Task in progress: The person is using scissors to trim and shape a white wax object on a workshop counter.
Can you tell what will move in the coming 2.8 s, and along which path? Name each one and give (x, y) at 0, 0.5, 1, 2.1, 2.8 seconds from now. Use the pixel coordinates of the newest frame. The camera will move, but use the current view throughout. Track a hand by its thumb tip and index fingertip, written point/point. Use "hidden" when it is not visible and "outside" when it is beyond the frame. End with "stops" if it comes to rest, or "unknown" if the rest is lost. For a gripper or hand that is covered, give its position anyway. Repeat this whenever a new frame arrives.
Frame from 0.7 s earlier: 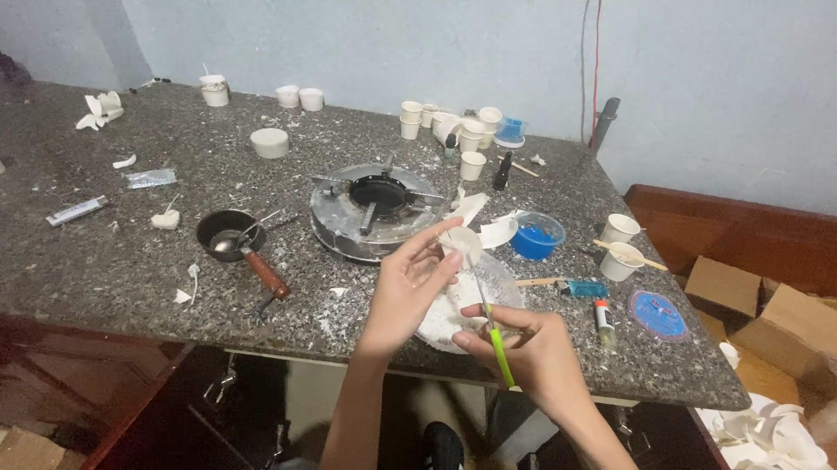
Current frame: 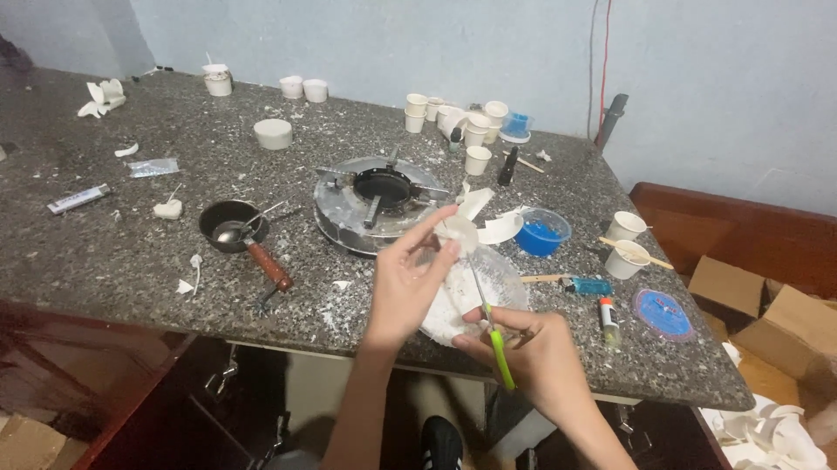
round white wax piece: (458, 235) (451, 231) (459, 236) (477, 243) (472, 248)
green-handled scissors: (492, 329) (496, 326) (498, 322) (512, 314) (507, 318)
left hand: (458, 247)/(453, 206) (451, 243)/(446, 201) (460, 247)/(456, 205) (467, 246)/(474, 227) (478, 258)/(478, 225)
right hand: (458, 343)/(464, 329) (458, 335)/(461, 322) (461, 329)/(463, 319) (472, 317)/(475, 306) (467, 317)/(472, 306)

